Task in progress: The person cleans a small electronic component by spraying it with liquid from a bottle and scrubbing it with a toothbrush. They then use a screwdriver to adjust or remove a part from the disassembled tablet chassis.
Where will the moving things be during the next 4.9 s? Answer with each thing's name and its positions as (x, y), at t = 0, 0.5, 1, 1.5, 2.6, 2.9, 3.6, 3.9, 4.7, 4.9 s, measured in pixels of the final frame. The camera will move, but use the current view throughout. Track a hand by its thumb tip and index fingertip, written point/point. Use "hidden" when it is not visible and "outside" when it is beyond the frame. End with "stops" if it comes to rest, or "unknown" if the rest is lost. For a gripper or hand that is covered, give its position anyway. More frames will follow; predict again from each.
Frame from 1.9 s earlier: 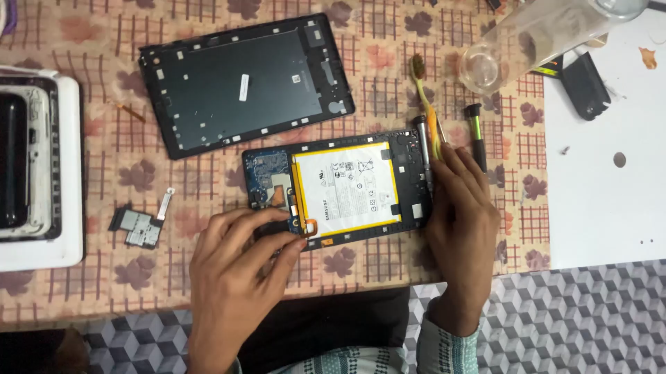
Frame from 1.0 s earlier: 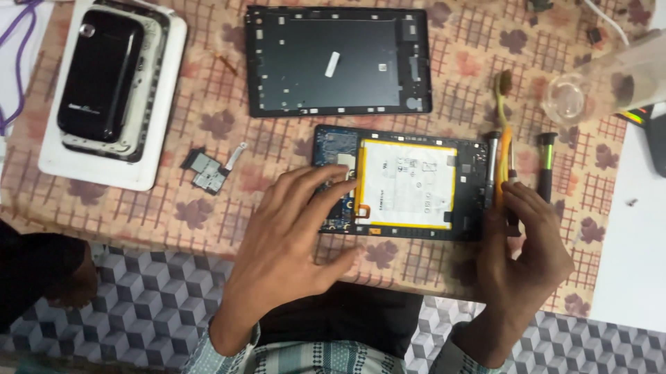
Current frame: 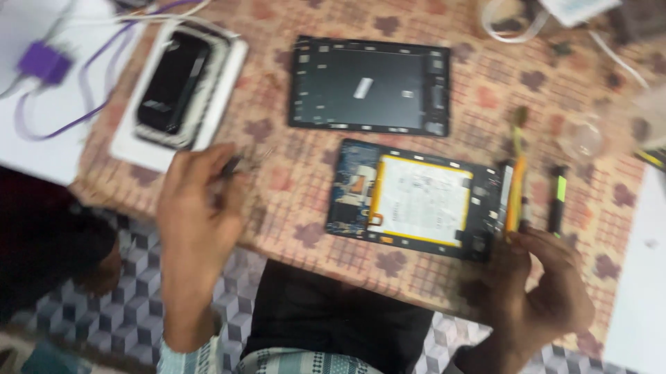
small metal-shielded electronic component with flex strip: (229, 168) (296, 190) (282, 179) (264, 182) (302, 201) (307, 207) (303, 208) (312, 205) (312, 211) (307, 214)
clear plastic spray bottle: (619, 123) (619, 123) outside (396, 230) (381, 306) (392, 314) (322, 294) (318, 297) (324, 299) (331, 322)
left hand: (237, 181)/(225, 149) (283, 184)/(275, 186) (263, 172)/(268, 158) (238, 178)/(260, 133) (284, 234)/(329, 147) (292, 227)/(338, 160) (289, 226)/(333, 159) (304, 225)/(335, 161) (306, 225)/(340, 167) (300, 233)/(338, 170)
right hand: (518, 245)/(520, 243) (606, 232)/outside (642, 205)/outside (374, 263)/(538, 218) (434, 341)/(417, 220) (425, 356)/(421, 216) (307, 279)/(342, 212) (303, 281)/(339, 218) (388, 258)/(349, 217) (419, 251)/(355, 275)

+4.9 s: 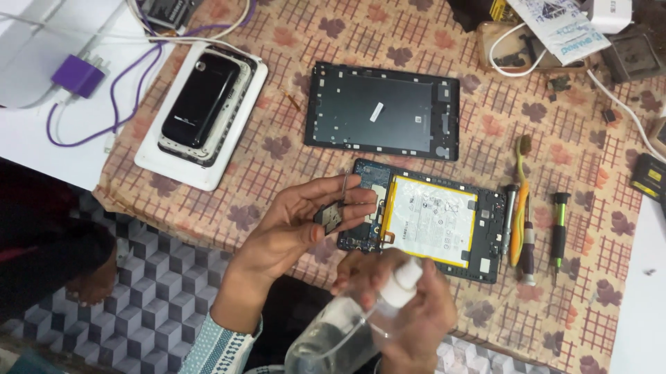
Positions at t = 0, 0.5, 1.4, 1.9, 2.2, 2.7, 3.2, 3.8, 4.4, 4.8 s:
small metal-shielded electronic component with flex strip: (330, 217) (336, 236) (326, 224) (319, 228) (314, 245) (310, 243) (314, 288) (355, 295) (349, 283) (331, 257)
clear plastic spray bottle: (343, 332) (299, 338) (352, 319) (314, 322) (299, 353) (301, 353) outside outside (317, 373) (317, 338)
left hand: (325, 232)/(357, 181) (328, 253)/(367, 198) (319, 245)/(350, 189) (305, 247)/(344, 193) (298, 264)/(344, 199) (290, 262)/(339, 189) (347, 307)/(303, 227) (328, 319)/(388, 262) (316, 306)/(388, 253) (314, 279)/(364, 227)
right hand: (433, 256)/(373, 276) (384, 263)/(347, 287) (427, 314)/(375, 305) (334, 285)/(349, 248) (345, 284)/(342, 254) (320, 331)/(340, 309) (377, 370)/(358, 319) (413, 355)/(354, 364) (375, 338)/(339, 355) (357, 326)/(330, 330)

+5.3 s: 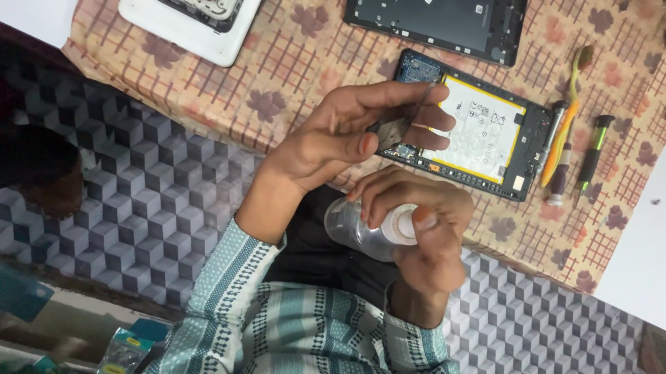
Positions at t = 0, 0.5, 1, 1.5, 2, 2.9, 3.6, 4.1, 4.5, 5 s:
small metal-shielded electronic component with flex strip: (391, 133) (391, 138) (390, 129) (378, 116) (374, 124) (374, 124) (371, 124) (367, 119) (371, 126) (359, 115)
clear plastic spray bottle: (369, 225) (340, 242) (336, 247) (345, 327) (385, 333) (361, 230) (439, 205) (413, 218) (451, 198) (501, 236)
left hand: (372, 147)/(427, 98) (377, 150)/(430, 104) (373, 141)/(424, 99) (354, 119)/(415, 81) (346, 124)/(415, 81) (354, 125)/(414, 81) (347, 130)/(412, 82) (343, 128)/(404, 76) (350, 133)/(408, 83) (327, 115)/(393, 72)
right hand: (425, 212)/(371, 225) (418, 175)/(372, 211) (417, 166)/(379, 202) (410, 288)/(368, 273) (357, 283)/(451, 238) (352, 194)/(442, 138) (388, 174)/(485, 128) (374, 188)/(449, 139) (390, 165)/(485, 121) (432, 197)/(549, 165)

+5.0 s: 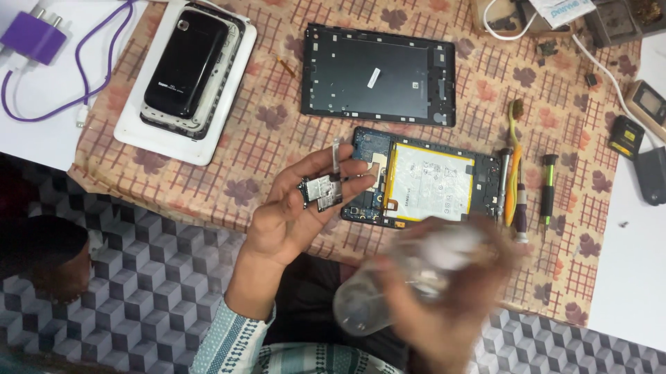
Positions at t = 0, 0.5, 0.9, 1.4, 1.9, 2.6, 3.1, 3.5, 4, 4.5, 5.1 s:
small metal-shielded electronic component with flex strip: (322, 190) (319, 187) (315, 184) (313, 180) (327, 185) (319, 201) (321, 195) (336, 196) (328, 193) (331, 197) (331, 198)
clear plastic spray bottle: (401, 283) outside outside (558, 120) stops
yellow-orange toothbrush: (514, 161) (514, 161) (514, 161) (514, 161) (566, 156) (336, 247) (326, 271) (332, 262) (327, 262) (338, 245) (331, 253)
left hand: (292, 197)/(346, 151) (295, 188)/(331, 145) (289, 173)/(306, 122) (276, 167)/(324, 143) (287, 184)/(347, 148) (286, 213)/(349, 163) (288, 208)/(350, 160) (313, 216)/(357, 164) (312, 208)/(352, 162) (309, 215)/(357, 170) (293, 211)/(356, 171)
right hand: (390, 250)/(476, 212) outside (655, 101)/outside (552, 159)/(562, 150) (538, 181)/(543, 175) (332, 263)/(335, 239) (331, 274)/(332, 252) (336, 268)/(339, 247) (330, 269)/(333, 249) (337, 263)/(337, 239) (335, 266)/(335, 244)

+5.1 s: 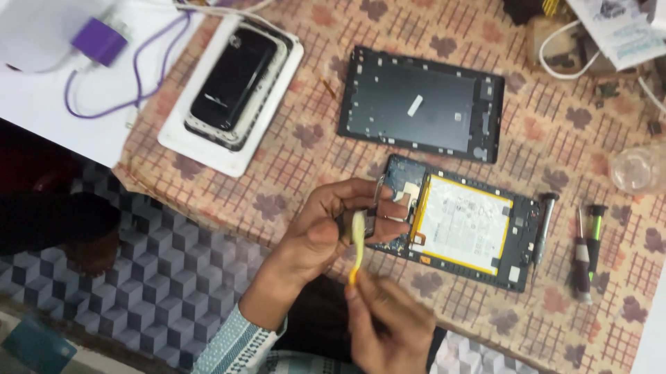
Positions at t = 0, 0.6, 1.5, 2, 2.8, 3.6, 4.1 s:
small metal-shielded electronic component with flex strip: (356, 224) (344, 223) (350, 227) (351, 222) (354, 212) (332, 228) (327, 227)
yellow-orange toothbrush: (354, 275) (354, 279) (367, 264) (364, 284) (364, 264) (359, 267) (381, 260)
left hand: (315, 237)/(385, 196) (313, 231)/(376, 188) (322, 231)/(381, 191) (325, 213)/(378, 189) (325, 210)/(376, 179) (338, 230)/(353, 195) (290, 232)/(343, 195)
right hand: (355, 290)/(357, 268) (360, 286)/(365, 266) (360, 280)/(366, 260) (367, 291)/(373, 271) (367, 282)/(373, 263) (365, 281)/(369, 264) (376, 278)/(376, 258)

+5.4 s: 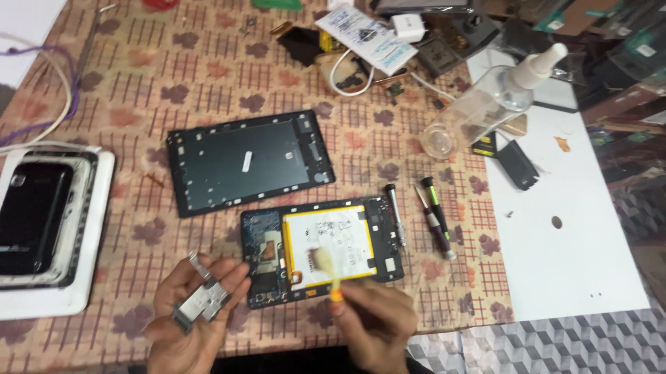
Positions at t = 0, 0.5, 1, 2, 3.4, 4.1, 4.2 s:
small metal-shielded electronic component with flex strip: (203, 302) (217, 295) (205, 299) (212, 296) (194, 310) (202, 300) (199, 300)
yellow-orange toothbrush: (336, 296) (240, 347) (249, 329) (323, 298) (348, 238) (343, 241) (341, 239)
left hand: (154, 331)/(213, 261) (161, 322)/(239, 250) (158, 320)/(235, 248) (166, 321)/(220, 252) (190, 277)/(201, 272) (185, 273)/(196, 273) (187, 268)/(196, 272)
right hand: (331, 303)/(335, 284) (241, 359)/(240, 336) (258, 339)/(252, 317) (335, 309)/(321, 293) (361, 236)/(338, 232) (354, 240)/(331, 237) (353, 240)/(329, 238)

